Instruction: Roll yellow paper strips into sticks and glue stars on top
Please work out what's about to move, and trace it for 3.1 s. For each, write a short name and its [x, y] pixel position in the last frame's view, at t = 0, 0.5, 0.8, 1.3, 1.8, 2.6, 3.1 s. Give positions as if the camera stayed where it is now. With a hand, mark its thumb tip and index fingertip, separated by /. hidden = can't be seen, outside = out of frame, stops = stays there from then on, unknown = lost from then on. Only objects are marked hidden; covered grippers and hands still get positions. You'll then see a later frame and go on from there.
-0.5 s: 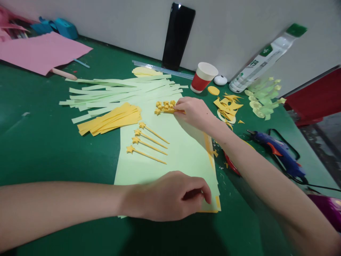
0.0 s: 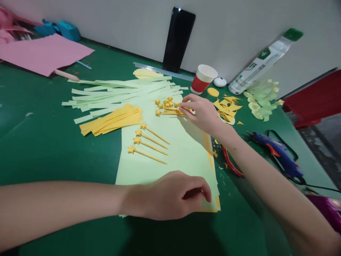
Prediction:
rolled yellow paper stick: hidden [217, 157] [214, 167] [215, 173] [212, 176] [210, 169] [209, 170]
left hand: [199, 197]/[209, 207] [210, 172]/[209, 174] [206, 178]/[207, 191] [209, 180]/[206, 194] [206, 183]/[204, 197] [203, 176]/[200, 190] [203, 176]/[201, 190]
right hand: [181, 109]/[178, 112] [209, 162]/[212, 163] [216, 166]/[213, 169] [226, 167]/[223, 174] [227, 171]/[225, 175] [222, 165]/[218, 172] [219, 165]/[216, 172]

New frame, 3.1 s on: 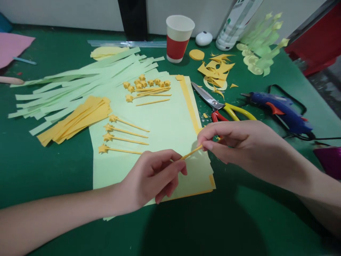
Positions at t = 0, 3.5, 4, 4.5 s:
blue hot glue gun: [280, 110] hidden hidden [265, 108]
left hand: [183, 162]/[182, 179] [183, 162]/[193, 173] stops

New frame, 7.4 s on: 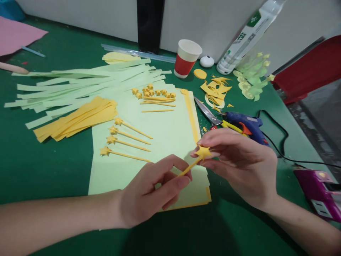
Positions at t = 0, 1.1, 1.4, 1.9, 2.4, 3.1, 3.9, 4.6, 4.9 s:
rolled yellow paper stick: [188, 169] [187, 169] [187, 168] [187, 169] [187, 169] [187, 167] [221, 215] [201, 183] [193, 159]
small yellow paper star: [203, 152] [202, 153] [201, 153] [200, 152] [200, 152] [199, 152] [202, 158] [185, 148] [178, 135]
left hand: [188, 176]/[186, 183] [191, 175]/[187, 181] [191, 176]/[189, 185] [189, 175]/[189, 186] [191, 176]/[189, 187] [191, 174]/[191, 183] [188, 171]/[201, 147] [185, 153]/[187, 144] [178, 139]/[178, 132]
right hand: [200, 164]/[205, 148] [199, 165]/[201, 149] [198, 162]/[199, 147] [198, 163]/[200, 145] [198, 164]/[197, 147] [199, 163]/[199, 146] [204, 165]/[195, 122] [201, 155]/[196, 142] [191, 158]/[192, 161]

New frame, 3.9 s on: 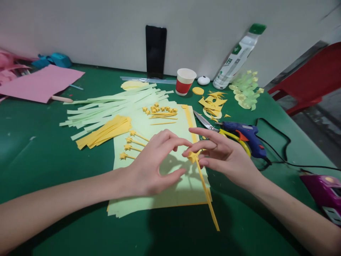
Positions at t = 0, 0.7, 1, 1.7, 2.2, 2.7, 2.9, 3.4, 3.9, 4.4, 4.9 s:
rolled yellow paper stick: [207, 195] [194, 175] [188, 158] [153, 134] [144, 130] [151, 133] stops
small yellow paper star: [194, 156] [182, 150] [177, 141] [143, 127] [137, 126] stops
rolled yellow paper stick: [163, 124] [163, 124] [163, 124] [163, 124] [163, 124] [163, 124] [163, 124] [156, 126] [209, 135] [197, 159] [190, 163]
left hand: [185, 167]/[193, 149] [182, 154]/[184, 147] [177, 143]/[176, 139] [199, 243]/[192, 238] [208, 243]/[212, 235] [267, 219]/[275, 207] [264, 219]/[272, 211] [272, 230]/[279, 213] [243, 231]/[255, 242] [193, 168]/[194, 177] [186, 173]/[188, 181]
right hand: [195, 161]/[188, 131] [194, 155]/[191, 146] [188, 158]/[189, 161] [157, 134]/[158, 138] [146, 132]/[149, 126] unknown

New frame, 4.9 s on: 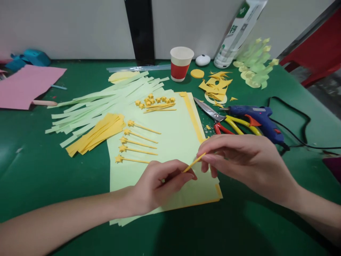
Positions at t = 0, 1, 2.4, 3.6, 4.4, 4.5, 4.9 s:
blue hot glue gun: [257, 119] [257, 119] [257, 119] hidden [252, 131] stops
rolled yellow paper stick: [194, 163] [182, 178] [192, 162] [191, 158] [189, 154] stops
left hand: [189, 174]/[193, 183] [192, 168]/[199, 182] [191, 167]/[196, 180] [187, 161]/[193, 178] [183, 157]/[194, 174] stops
right hand: [200, 161]/[199, 162] [193, 161]/[197, 164] [221, 139]/[209, 136] unknown

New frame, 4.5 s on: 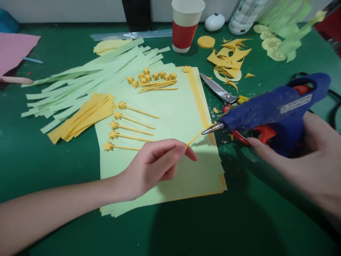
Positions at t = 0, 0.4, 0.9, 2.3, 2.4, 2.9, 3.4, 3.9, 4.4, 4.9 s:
blue hot glue gun: [279, 112] [277, 111] hidden [300, 88] [314, 95] stops
rolled yellow paper stick: [191, 142] [190, 143] [191, 142] [188, 145] [189, 143] [189, 144] [191, 139] [194, 144] [193, 148] [194, 149]
small yellow paper star: hidden hidden hidden hidden hidden [153, 72] [223, 121] [210, 130] [205, 136] [205, 137]
left hand: [184, 146]/[196, 166] [184, 147]/[196, 166] [183, 147]/[195, 165] [185, 148]/[194, 167] [183, 149]/[191, 167] [183, 151]/[189, 168] [181, 147]/[188, 167] [187, 151]/[190, 167] [188, 154]/[191, 167] [191, 156]/[192, 169]
right hand: [248, 138]/[264, 133] [247, 138]/[258, 123] unknown

